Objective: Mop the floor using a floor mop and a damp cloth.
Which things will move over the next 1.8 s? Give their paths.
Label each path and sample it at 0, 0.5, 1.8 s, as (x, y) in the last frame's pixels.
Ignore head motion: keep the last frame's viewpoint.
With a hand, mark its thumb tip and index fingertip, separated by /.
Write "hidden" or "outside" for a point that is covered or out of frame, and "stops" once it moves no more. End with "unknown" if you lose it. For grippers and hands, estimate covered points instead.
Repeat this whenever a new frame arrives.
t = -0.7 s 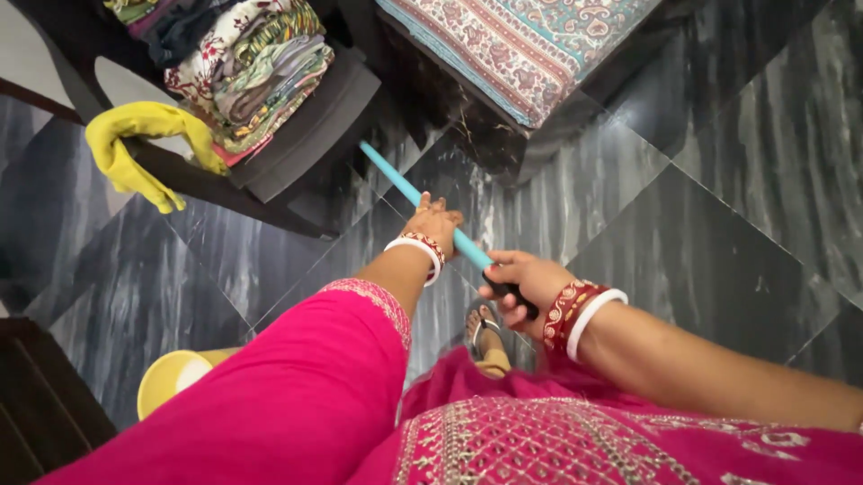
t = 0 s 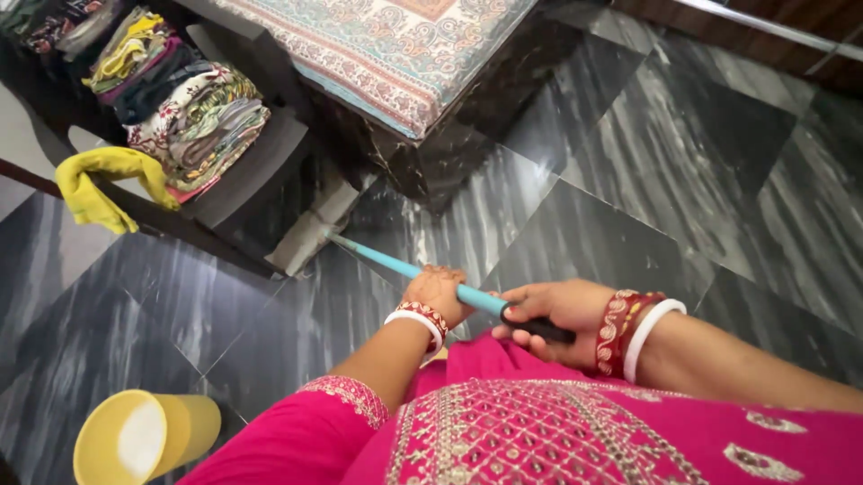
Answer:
blue-handled floor mop: (411, 271) (431, 268) outside
grey damp cloth: (316, 225) (319, 307) outside
left hand: (487, 300)/(460, 292) (473, 271)/(448, 262) (484, 458)/(480, 442)
right hand: (515, 313)/(498, 307) (494, 282)/(480, 254) outside

